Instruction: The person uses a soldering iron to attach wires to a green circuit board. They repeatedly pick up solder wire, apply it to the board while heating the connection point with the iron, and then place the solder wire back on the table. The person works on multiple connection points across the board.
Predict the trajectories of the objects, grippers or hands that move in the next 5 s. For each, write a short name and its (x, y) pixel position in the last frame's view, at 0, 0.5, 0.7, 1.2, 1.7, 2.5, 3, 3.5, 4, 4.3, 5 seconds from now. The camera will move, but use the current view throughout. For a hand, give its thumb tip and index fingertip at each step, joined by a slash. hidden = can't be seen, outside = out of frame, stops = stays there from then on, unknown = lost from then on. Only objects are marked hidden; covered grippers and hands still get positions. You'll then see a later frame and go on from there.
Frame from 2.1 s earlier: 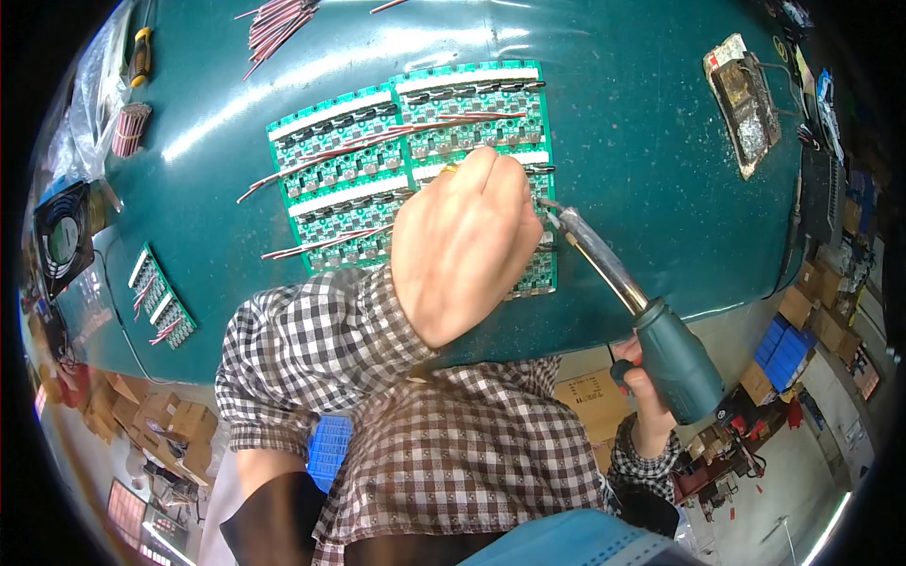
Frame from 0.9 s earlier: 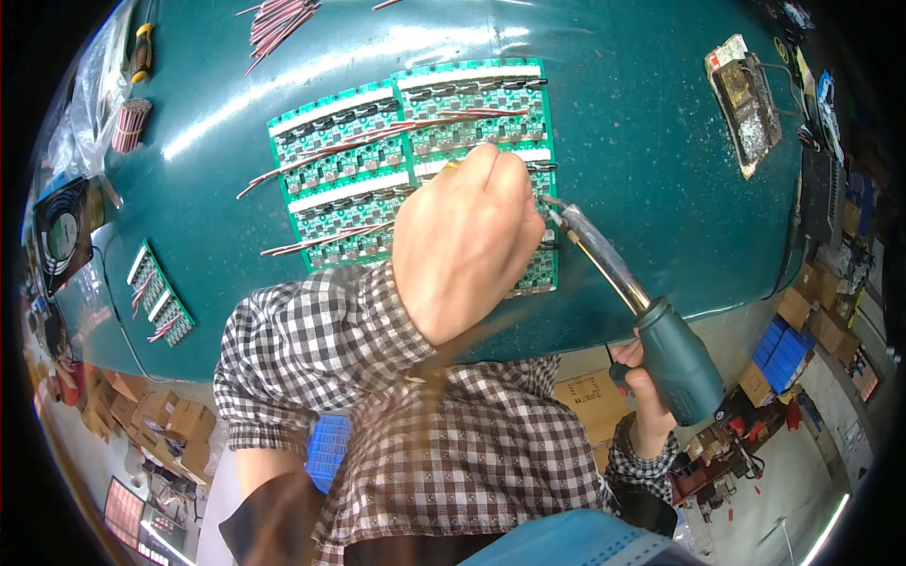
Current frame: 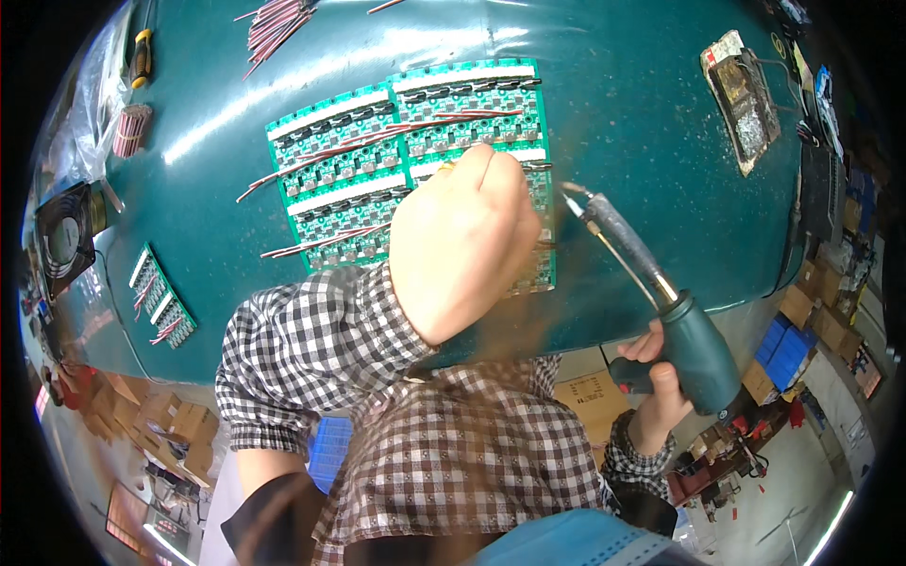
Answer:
teal soldering gun: (685, 328) (715, 271) (711, 269) (710, 264) (705, 258) (707, 253) (670, 241) (675, 254) (705, 259) (703, 261) (691, 311)
left hand: (510, 208)/(511, 196) (487, 233)/(493, 199) (422, 299)/(415, 236) (434, 277)/(450, 209) (435, 249)/(453, 196) (450, 262)/(451, 188) (423, 313)/(402, 199) (439, 317)/(427, 209) (520, 283)/(533, 195) (547, 169)/(575, 112) (506, 188)/(524, 169)
right hand: (653, 369)/(659, 317) (723, 301)/(681, 262) (719, 300)/(679, 258) (705, 278)/(680, 254) (705, 266)/(677, 245) (713, 269)/(681, 229) (679, 265)/(634, 232) (688, 288)/(640, 247) (710, 285)/(675, 245) (711, 288)/(675, 250) (697, 357)/(643, 302)

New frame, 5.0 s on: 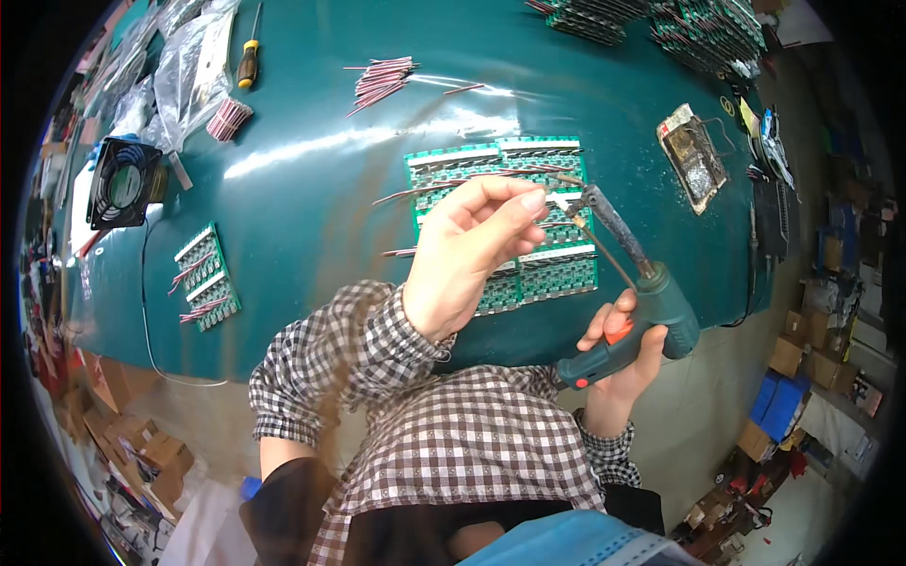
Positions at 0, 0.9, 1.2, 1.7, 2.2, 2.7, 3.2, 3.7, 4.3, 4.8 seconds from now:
teal soldering gun: (657, 297) (708, 298) (734, 341) (685, 310) (659, 278) stops
short red and white wire: (463, 89) (461, 88) (448, 96) (429, 109) (400, 135) stops
left hand: (529, 198)/(537, 194) (442, 104)/(439, 93) (460, 80)/(448, 77) (426, 115)/(426, 105) (402, 143)/(399, 134) (410, 150)/(409, 143) (407, 149)/(401, 141) stops
right hand: (669, 330)/(621, 299) (714, 325)/(679, 294) (738, 356)/(716, 324) (698, 317)/(669, 292) (661, 280)/(639, 265) (661, 280)/(639, 263) (661, 280)/(634, 257) (662, 281)/(638, 264) stops

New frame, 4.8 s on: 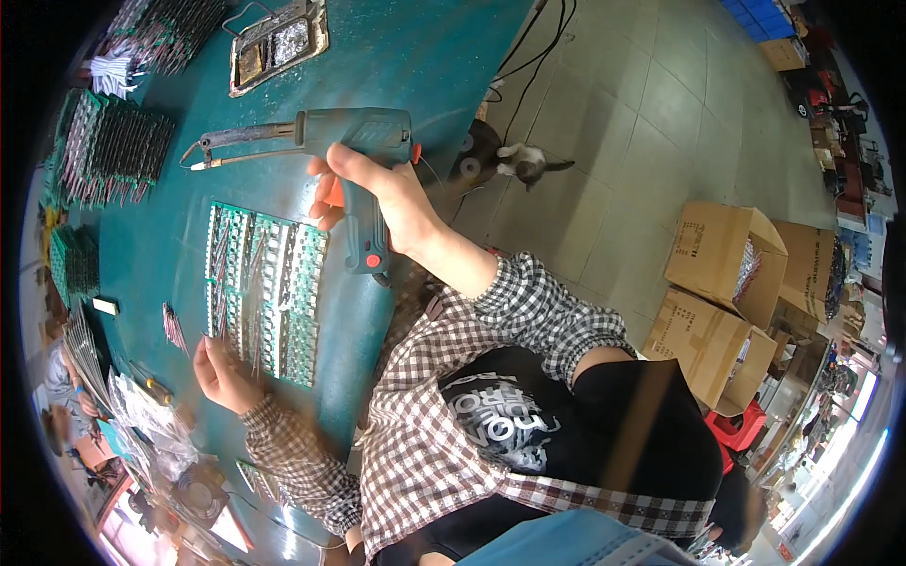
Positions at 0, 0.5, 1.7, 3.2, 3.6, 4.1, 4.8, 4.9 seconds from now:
teal soldering gun: (347, 136) (390, 119) (359, 166) hidden hidden (325, 109) (286, 149) (283, 142)
large green circuit board panel: (262, 293) (262, 293) (262, 293) (262, 293) (262, 293) (262, 293) (229, 288) (224, 289)
short red and white wire: (205, 337) (193, 359) (208, 265) (242, 333) (252, 358) (264, 386) (268, 377) (263, 372)
left hand: (204, 342)/(205, 336) (196, 368)/(188, 361) (208, 285)/(218, 263) (244, 342)/(234, 321) (243, 343)/(240, 329) (267, 395)/(267, 390) (272, 386)/(269, 379) (268, 380)/(264, 374)
right hand: (337, 149)/(321, 162) (415, 112)/(369, 148) (376, 189)/(354, 192) unknown

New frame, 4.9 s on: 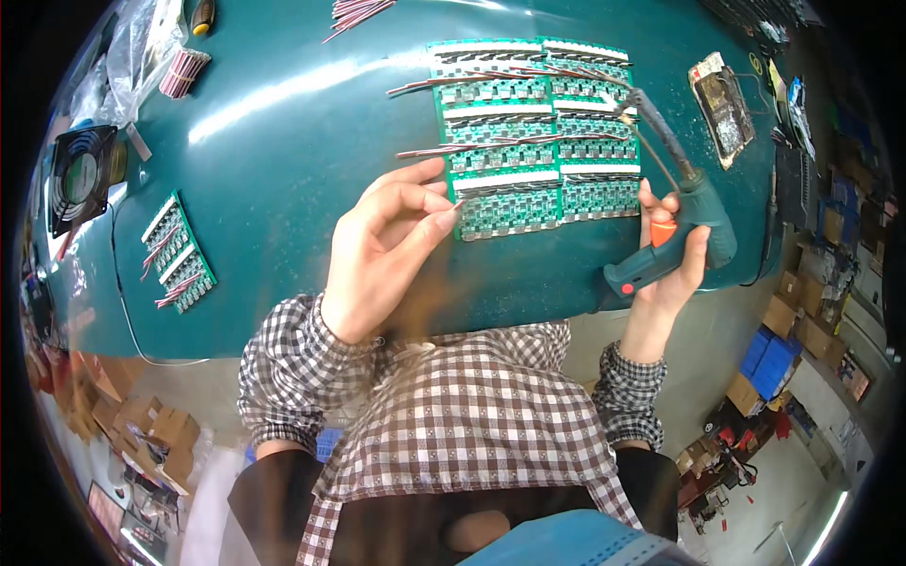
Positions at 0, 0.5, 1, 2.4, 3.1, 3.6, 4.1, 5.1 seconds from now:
teal soldering gun: (699, 207) (677, 281) (695, 238) (651, 227) (684, 202) (686, 209) (683, 205) (706, 252)
short red and white wire: (452, 208) (438, 217) (574, 302) (601, 317) (606, 261) (612, 264) (608, 262) (621, 304)
black power cord: hidden hidden hidden (612, 269) (640, 336) (649, 341) (649, 337) (703, 309)
left hand: (444, 219)/(446, 209) (439, 215)/(434, 209) (570, 297)/(571, 288) (599, 316)/(597, 305) (604, 255)/(607, 253) (608, 261)/(611, 257) (605, 258)/(608, 254) (615, 308)/(620, 296)
right hand: (707, 235)/(679, 190) (683, 312)/(645, 268) (705, 272)/(669, 211) (611, 263)/(606, 261) (664, 335)/(657, 329) (675, 342)/(668, 335) (672, 336)/(666, 330) (646, 310)/(630, 259)

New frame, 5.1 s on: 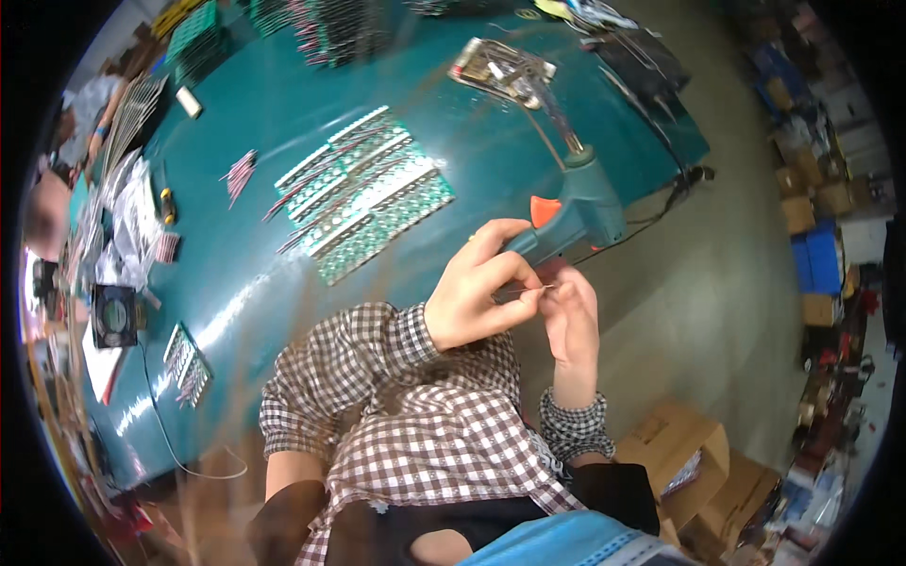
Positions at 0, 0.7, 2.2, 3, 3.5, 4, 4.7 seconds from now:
teal soldering gun: (583, 187) (535, 195) (541, 214) (545, 245) (539, 255) (529, 262) (515, 270)
short red and white wire: (535, 290) (320, 256) (321, 292) (343, 290) (352, 293) (354, 289) (355, 282)
black power cord: (623, 239) (630, 209) hidden hidden hidden hidden hidden
left hand: (533, 298)/(527, 283) (326, 267)/(320, 258) (319, 302)/(329, 288) (345, 290)/(341, 288) (354, 289)/(350, 286) stops
right hand: (564, 280)/(537, 250) (539, 213)/(496, 200) (536, 250)/(512, 227) (532, 281)/(519, 255) (526, 288)/(519, 258) (514, 293)/(513, 268) (493, 301)/(505, 280)

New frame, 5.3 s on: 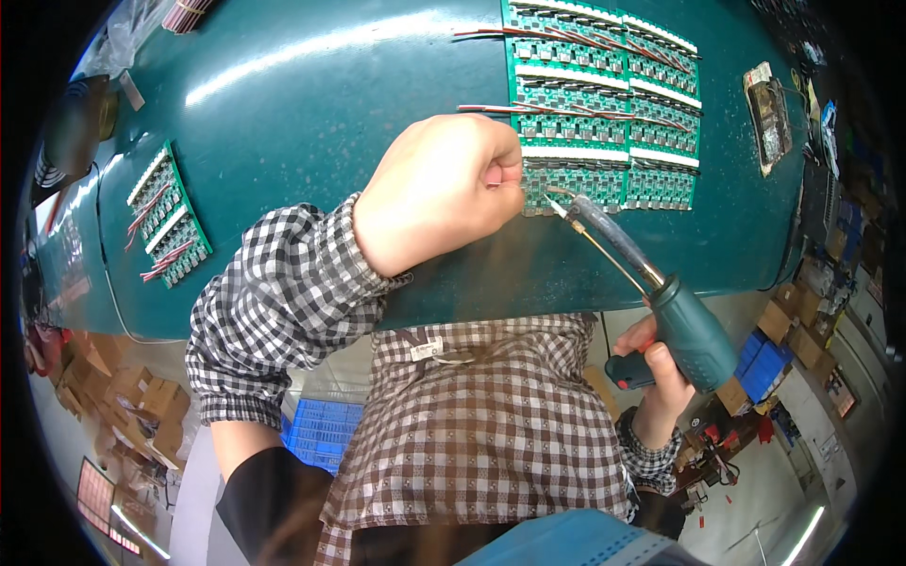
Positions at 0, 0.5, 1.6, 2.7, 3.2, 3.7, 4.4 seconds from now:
teal soldering gun: (681, 317) (669, 318) (660, 323) (667, 325) (666, 325) (660, 325) (659, 325)
right hand: (648, 349)/(641, 326) (628, 351)/(634, 323) (608, 355)/(632, 315) (625, 358)/(635, 313) (627, 358)/(624, 332) (627, 352)/(620, 337) (613, 355)/(625, 326)

